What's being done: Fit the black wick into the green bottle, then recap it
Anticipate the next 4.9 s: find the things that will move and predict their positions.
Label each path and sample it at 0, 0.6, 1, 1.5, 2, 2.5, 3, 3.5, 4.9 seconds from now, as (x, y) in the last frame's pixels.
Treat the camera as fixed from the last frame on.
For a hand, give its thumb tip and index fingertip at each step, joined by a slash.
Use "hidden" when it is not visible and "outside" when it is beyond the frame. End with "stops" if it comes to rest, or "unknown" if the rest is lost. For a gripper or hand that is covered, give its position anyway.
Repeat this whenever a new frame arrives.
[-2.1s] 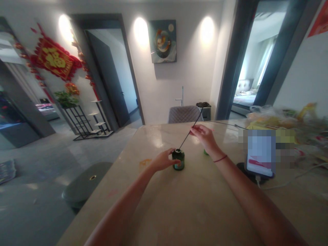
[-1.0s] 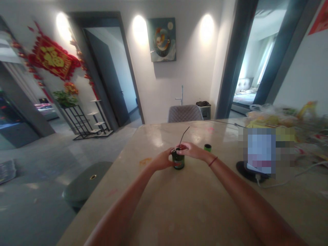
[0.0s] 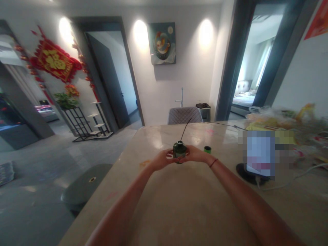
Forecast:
dark green glass bottle: (179, 152) (180, 139) (180, 142) (179, 152) (177, 141) (175, 136) (177, 136) stops
thin black wick: (184, 129) (187, 111) (187, 117) (184, 132) (182, 121) (178, 119) (180, 121) stops
left hand: (179, 161)/(179, 153) (180, 146)/(176, 135) (179, 150)/(176, 139) (179, 159)/(177, 149) (176, 147)/(175, 138) (176, 140)/(174, 133) (178, 140)/(177, 134) (170, 145)/(170, 142) (166, 162)/(163, 166)
right hand: (180, 163)/(176, 153) (181, 149)/(177, 138) (180, 152)/(177, 142) (179, 161)/(176, 151) (177, 148)/(175, 141) (175, 141)/(174, 136) (177, 142)/(176, 137) (181, 142)/(182, 136) (183, 134)/(181, 134)

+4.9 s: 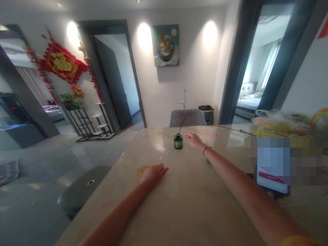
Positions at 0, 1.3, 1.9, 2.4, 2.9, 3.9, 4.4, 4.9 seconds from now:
dark green glass bottle: (178, 142) (178, 142) (178, 142) (178, 142) (178, 142) (178, 143) (176, 158) (178, 171)
thin black wick: (181, 125) (172, 125) (182, 117) (194, 158) (188, 163) stops
shiny green cap: (209, 161) (209, 161) (209, 161) (209, 161) (195, 149) (176, 133) (172, 146) (179, 159)
short white stick: hidden hidden (180, 125) (201, 166) (206, 166) stops
left hand: (166, 169)/(163, 173) (167, 170)/(163, 175) (166, 169)/(163, 175) (166, 168)/(162, 175) (166, 168)/(162, 174) (165, 169)/(162, 174) (169, 171)/(165, 163) (184, 180)/(176, 172)
right hand: (185, 138)/(183, 138) (177, 134)/(175, 136) (184, 119)/(183, 119) (199, 154)/(197, 156) unknown

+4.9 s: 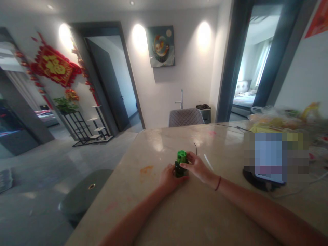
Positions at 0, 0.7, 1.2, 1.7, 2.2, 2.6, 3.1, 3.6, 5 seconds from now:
dark green glass bottle: (180, 168) (181, 168) (181, 160) (182, 143) (184, 143) (184, 143) (184, 143) (184, 143) hidden
shiny green cap: (182, 156) (181, 157) (181, 148) (182, 135) (184, 134) (184, 134) (184, 134) (184, 134) (183, 158)
short white stick: (209, 162) (208, 160) (208, 159) (196, 146) (193, 143) stops
left hand: (186, 177)/(178, 170) (187, 177)/(178, 170) (184, 167)/(178, 162) (186, 148)/(177, 141) (185, 146)/(179, 141) (174, 144)/(170, 160) (177, 156)/(175, 167) (180, 166)/(180, 167) unknown
right hand: (180, 165)/(181, 156) (200, 154)/(193, 154) (211, 163)/(208, 159) (196, 152)/(196, 152) (194, 148)/(194, 149) (206, 140)/(212, 155) (206, 144)/(208, 158) (182, 134)/(183, 125) (178, 161)/(184, 152)

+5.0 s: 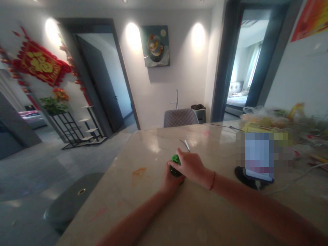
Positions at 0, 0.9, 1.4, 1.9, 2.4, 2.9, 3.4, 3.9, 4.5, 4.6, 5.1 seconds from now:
dark green glass bottle: hidden (177, 173) (176, 170) (166, 156) (164, 154) (172, 162) stops
shiny green cap: (176, 160) (176, 161) (179, 158) (170, 139) (171, 141) (182, 149) (181, 150) stops
right hand: (171, 163)/(177, 153) (168, 166)/(176, 158) (172, 161)/(179, 156) (180, 135)/(182, 140) (188, 131)/(191, 137) (184, 140)/(186, 144) (181, 147)/(180, 145) (183, 145)/(183, 144) (185, 150)/(182, 141) (185, 152)/(182, 141) (185, 148)/(183, 138)

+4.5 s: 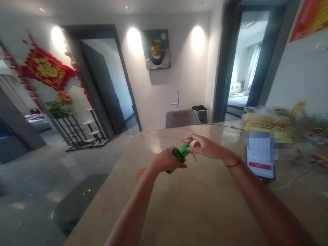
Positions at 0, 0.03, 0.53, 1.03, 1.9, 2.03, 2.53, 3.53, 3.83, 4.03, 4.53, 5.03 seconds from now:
right hand: (187, 149)/(185, 141) (188, 150)/(184, 141) (188, 147)/(186, 138) (188, 144)/(187, 148) (188, 154)/(183, 147) (188, 152)/(183, 146) (188, 152)/(183, 146) (188, 150)/(186, 146) (189, 150)/(185, 143) (189, 153)/(185, 144) (190, 152)/(186, 143) (188, 151)/(184, 141)

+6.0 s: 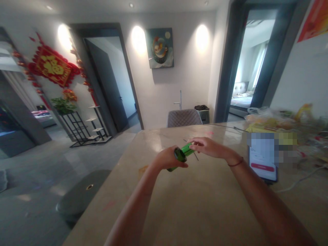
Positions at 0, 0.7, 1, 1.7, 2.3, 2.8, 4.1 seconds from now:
dark green glass bottle: (176, 159) (176, 158) (177, 158) (176, 156) (176, 156) (178, 146) (179, 156)
shiny green cap: (188, 149) (188, 148) (189, 148) (202, 134) (209, 157) stops
left hand: (187, 167)/(180, 155) (186, 166)/(180, 155) (187, 166)/(180, 154) (186, 164)/(180, 153) (186, 163)/(179, 153) (186, 146)/(179, 138) (185, 158)/(175, 152)
right hand: (190, 148)/(186, 146) (191, 151)/(186, 140) (191, 152)/(185, 142) (200, 140)/(200, 130) (207, 162)/(204, 151) (185, 160)/(181, 152) (183, 165)/(182, 156)

